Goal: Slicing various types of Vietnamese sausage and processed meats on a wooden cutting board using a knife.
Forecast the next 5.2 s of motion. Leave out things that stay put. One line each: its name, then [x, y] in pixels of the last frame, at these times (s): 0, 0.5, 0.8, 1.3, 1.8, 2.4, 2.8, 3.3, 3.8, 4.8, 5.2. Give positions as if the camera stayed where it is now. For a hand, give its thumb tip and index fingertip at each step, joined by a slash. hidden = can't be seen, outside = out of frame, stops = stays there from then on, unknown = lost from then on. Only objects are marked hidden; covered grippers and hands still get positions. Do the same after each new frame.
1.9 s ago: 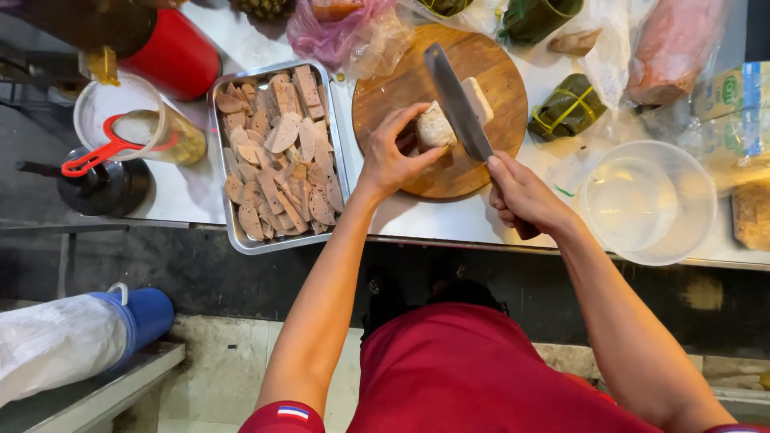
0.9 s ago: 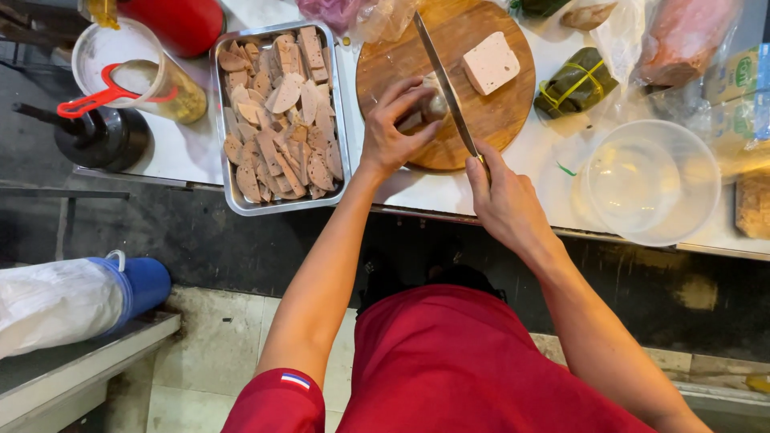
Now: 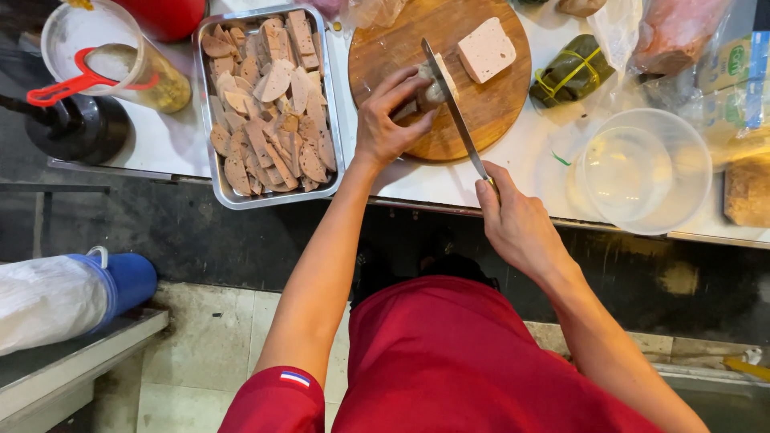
cleaver knife with wooden handle: [456, 114] [446, 99] [430, 83] [467, 39] [468, 58] [459, 74] [480, 70] [462, 68] [444, 122] [454, 134] [437, 103]
rounded end piece of pork sausage: [433, 87] [432, 84] [425, 81] [424, 90] [428, 95] [428, 95] [425, 89] [438, 100] [429, 98] [428, 110] [424, 109]
pale pork sausage block: hidden hidden [436, 66] [484, 17] outside [467, 10] [479, 11] stops
left hand: [432, 115]/[428, 80] [429, 113]/[422, 81] [428, 111]/[421, 77] [434, 109]/[420, 71] [471, 15]/outside [480, 15]/outside [441, 116]/[421, 60] [435, 125]/[426, 88] [427, 122]/[422, 100] stops
right hand: [481, 186]/[484, 165] [468, 164]/[471, 148] [453, 144]/[454, 130] [498, 97]/[480, 100] [472, 71]/[461, 69] [467, 101]/[467, 86] [496, 123]/[488, 119] [485, 158]/[492, 122] [474, 184]/[480, 155] [489, 195]/[491, 169] [472, 158]/[473, 137]

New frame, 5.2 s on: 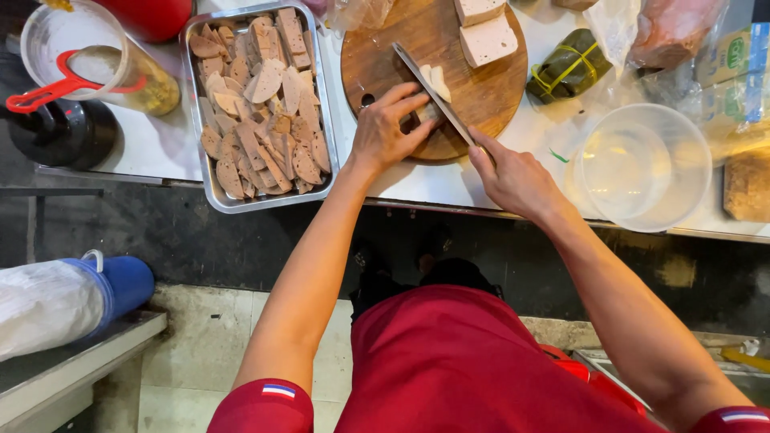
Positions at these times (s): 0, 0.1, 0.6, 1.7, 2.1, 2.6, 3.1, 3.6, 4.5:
cleaver knife with wooden handle: [438, 100] [443, 111] [435, 103] [452, 136] [431, 99] [443, 126] [449, 133] [419, 93] [437, 110]
left hand: [428, 123]/[422, 97] [426, 123]/[419, 96] [425, 125]/[419, 98] [419, 124]/[415, 94] [421, 123]/[415, 94] [417, 123]/[411, 96] stops
right hand: [475, 154]/[476, 133] [480, 169]/[479, 143] [469, 157]/[469, 135] [492, 194]/[487, 169] [469, 151]/[464, 131] [486, 185]/[478, 161] [492, 194]/[485, 169] [460, 148]/[457, 130] [476, 165]/[468, 145]

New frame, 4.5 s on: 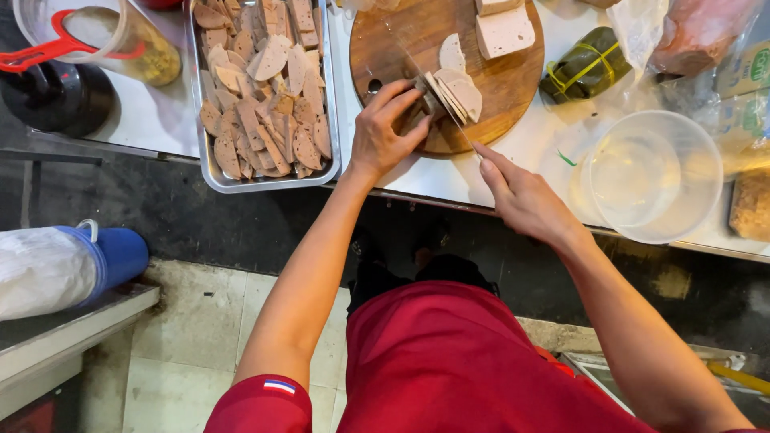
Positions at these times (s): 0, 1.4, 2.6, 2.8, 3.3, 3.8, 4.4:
cleaver knife with wooden handle: [448, 106] [443, 104] [436, 111] [425, 96] [458, 74] [460, 112] [514, 131]
bunch of half-round sausage slices: [456, 89] [456, 89] [456, 89] [456, 89] [454, 94] [464, 75] [465, 77]
left hand: [425, 121]/[416, 90] [426, 121]/[417, 93] [421, 125]/[418, 99] [422, 126]/[416, 100] [439, 103]/[422, 60] [440, 74]/[447, 78] [468, 115]/[463, 54]
right hand: [484, 166]/[477, 145] [489, 167]/[473, 148] [477, 178]/[464, 160] [466, 163]/[456, 143] [483, 150]/[484, 123] [476, 174]/[484, 140] [538, 199]/[517, 184]

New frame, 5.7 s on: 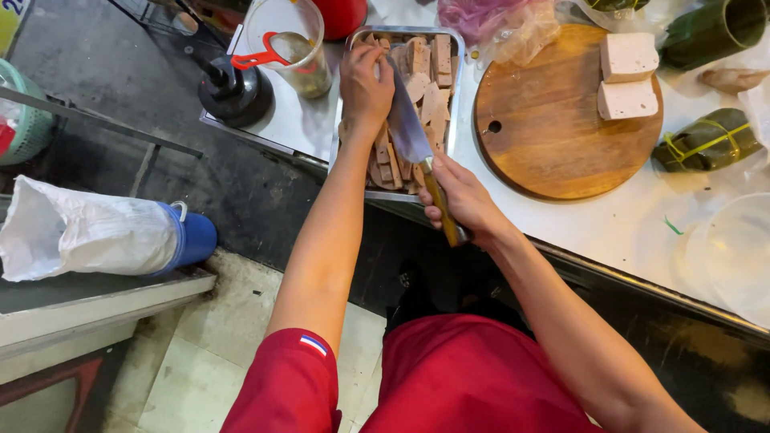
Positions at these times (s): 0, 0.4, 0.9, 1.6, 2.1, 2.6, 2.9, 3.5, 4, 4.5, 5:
cleaver knife with wooden handle: [407, 120] [527, 107] [676, 134] [631, 128] [551, 154] [556, 170] [543, 131] [549, 159] [556, 180] [547, 167] [536, 137]
pale pork sausage block: [629, 57] [629, 57] [624, 57] [562, 136] [554, 139] [552, 140] [544, 132] [547, 144] [541, 151] [532, 148] [536, 147]
bunch of half-round sausage slices: [383, 70] [415, 69] [386, 82] stops
left hand: [381, 58]/[380, 48] [432, 56]/[428, 36] [601, 82]/[614, 30] [541, 162]/[546, 103] [536, 165]/[533, 135] [534, 166]/[531, 139] [530, 166]/[529, 135] [526, 167]/[524, 141] [527, 171]/[523, 144] [522, 170]/[513, 145] [525, 173]/[524, 141]
right hand: [435, 159]/[416, 148] [548, 178]/[528, 161] [672, 217]/[652, 192] [617, 222]/[624, 189] [567, 222]/[580, 193] [575, 241]/[583, 212] [564, 193]/[572, 170] [572, 223]/[577, 198] [582, 248]/[583, 222] [574, 237]/[577, 210] [563, 199]/[566, 177]

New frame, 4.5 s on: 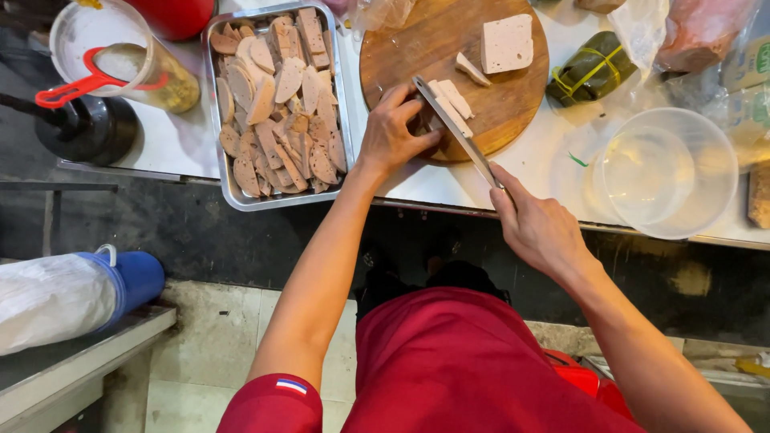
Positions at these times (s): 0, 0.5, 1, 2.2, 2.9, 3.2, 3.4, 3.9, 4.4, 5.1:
cleaver knife with wooden handle: [456, 130] [438, 101] [450, 119] [456, 141] [451, 140] [428, 103] [442, 122] [431, 113] [452, 137] [447, 103]
right hand: [496, 196]/[496, 166] [478, 159]/[479, 134] [488, 178]/[486, 152] [500, 200]/[496, 172] [498, 200]/[492, 174] [474, 157]/[470, 137] [487, 181]/[482, 156] [476, 165]/[472, 145] [499, 193]/[491, 170] [495, 158]/[484, 170]

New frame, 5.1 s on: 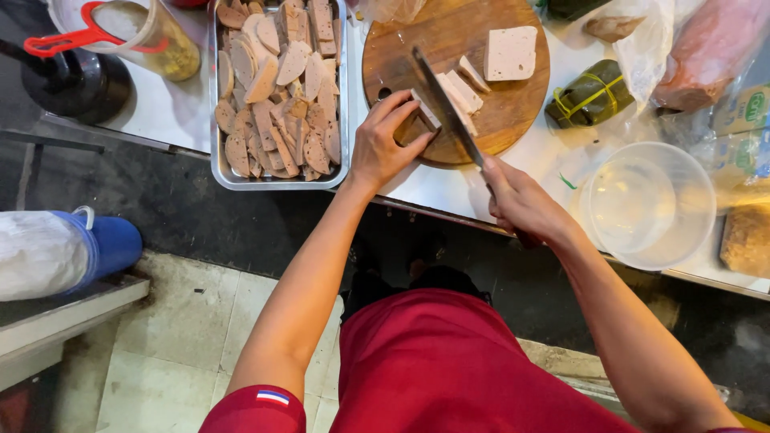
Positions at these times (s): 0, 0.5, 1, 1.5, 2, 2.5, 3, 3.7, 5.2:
cleaver knife with wooden handle: [450, 106] [441, 116] [442, 123] [428, 109] [468, 89] [485, 126] [528, 149] [452, 147] [570, 88]
bunch of rectangular sausage strips: [461, 96] [461, 96] [461, 96] [461, 96] [476, 97] [487, 85] [484, 93] [445, 64] [263, 63]
left hand: [428, 135]/[416, 102] [425, 134]/[417, 103] [425, 136]/[416, 105] [424, 139]/[416, 106] [456, 129]/[441, 71] [457, 97]/[473, 97] [461, 72]/[446, 39] [453, 76]/[451, 55] [509, 59]/[516, 11]
right hand: [490, 168]/[477, 179] [484, 176]/[475, 161] [487, 183]/[478, 169] [468, 166]/[460, 150] [499, 166]/[491, 142] [501, 180]/[510, 151] [549, 214]/[523, 207] [472, 191]/[450, 176] [584, 168]/[553, 155]

